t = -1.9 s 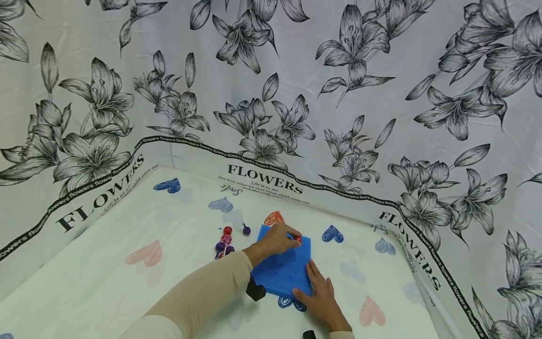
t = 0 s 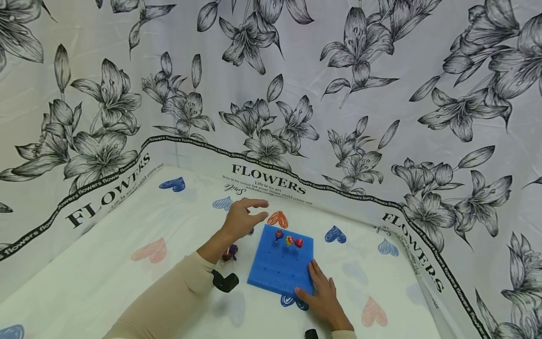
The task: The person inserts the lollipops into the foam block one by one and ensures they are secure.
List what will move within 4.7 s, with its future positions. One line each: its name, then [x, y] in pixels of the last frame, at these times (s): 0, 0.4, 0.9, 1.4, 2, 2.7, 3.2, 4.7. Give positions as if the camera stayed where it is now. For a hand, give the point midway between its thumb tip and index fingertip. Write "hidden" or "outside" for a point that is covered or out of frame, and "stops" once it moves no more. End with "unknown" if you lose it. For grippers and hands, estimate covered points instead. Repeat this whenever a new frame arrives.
red lollipop: [232, 229] [232, 229] [232, 229] [232, 229] [230, 227] [225, 210] [234, 205] [271, 231]
left hand: [262, 209] [238, 210] [224, 220] [225, 221] [227, 224] [220, 210] [228, 206] [268, 234]

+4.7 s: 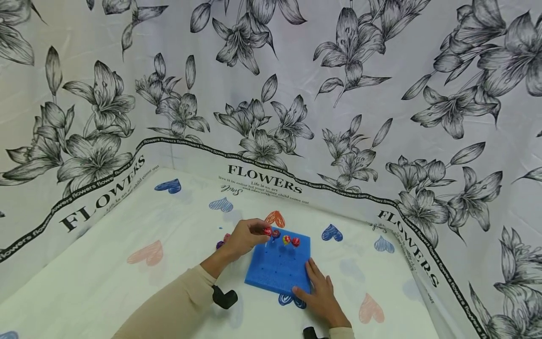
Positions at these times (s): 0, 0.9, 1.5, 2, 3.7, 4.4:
red lollipop: [268, 231] [270, 241] stops
left hand: [264, 234] [266, 243] [265, 247] [263, 240] [222, 229] [225, 229]

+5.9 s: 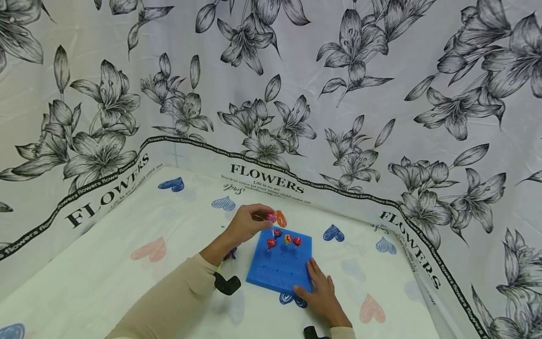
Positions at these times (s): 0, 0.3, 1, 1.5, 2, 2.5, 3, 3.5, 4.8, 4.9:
pink lollipop: [271, 217] [281, 226] [285, 239] [285, 242] stops
left hand: [268, 219] [277, 228] [282, 240] [283, 243] [282, 247] [281, 249] [282, 248] [281, 247] [251, 223] [251, 224]

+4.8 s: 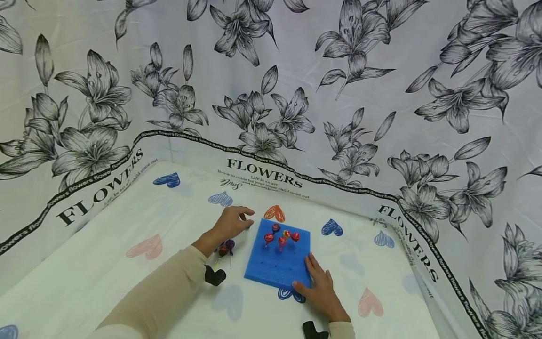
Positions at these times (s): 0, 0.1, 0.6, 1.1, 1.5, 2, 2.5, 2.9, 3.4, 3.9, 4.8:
purple lollipop: [247, 226] [247, 225] [246, 223] [244, 223] [241, 222] [245, 215] [256, 208] [270, 208] [290, 218] [297, 230] [297, 237]
left hand: [248, 219] [248, 221] [245, 224] [240, 225] [238, 224] [242, 217] [252, 208] [267, 210] [290, 220] [297, 231] [299, 241]

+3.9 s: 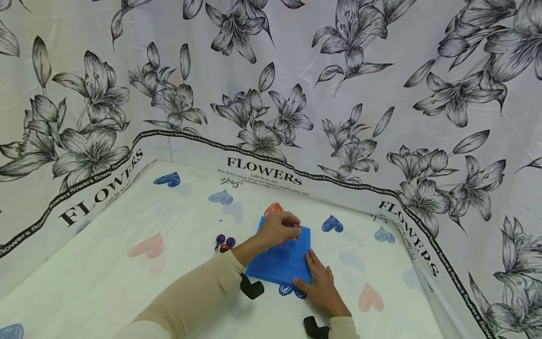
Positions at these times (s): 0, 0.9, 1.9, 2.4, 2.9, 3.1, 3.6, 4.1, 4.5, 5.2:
purple lollipop: [296, 227] [297, 235] [297, 235] [297, 237] [298, 240] [298, 240] [298, 242] stops
left hand: [296, 228] [298, 238] [297, 240] [297, 240] [298, 245] [297, 245] [296, 245] [296, 236] [277, 220] [233, 214]

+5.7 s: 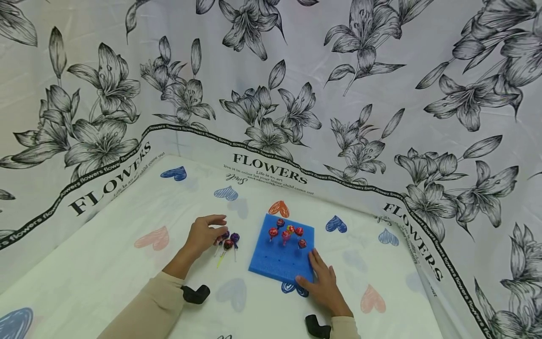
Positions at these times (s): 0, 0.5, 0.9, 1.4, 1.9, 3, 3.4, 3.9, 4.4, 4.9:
purple lollipop: [225, 234] [225, 234] [225, 234] [223, 216] [241, 208] [269, 237] [270, 243] stops
left hand: [219, 224] [218, 230] [220, 234] [217, 215] [234, 209] [265, 240] [265, 245] [265, 248] [250, 236] [225, 231]

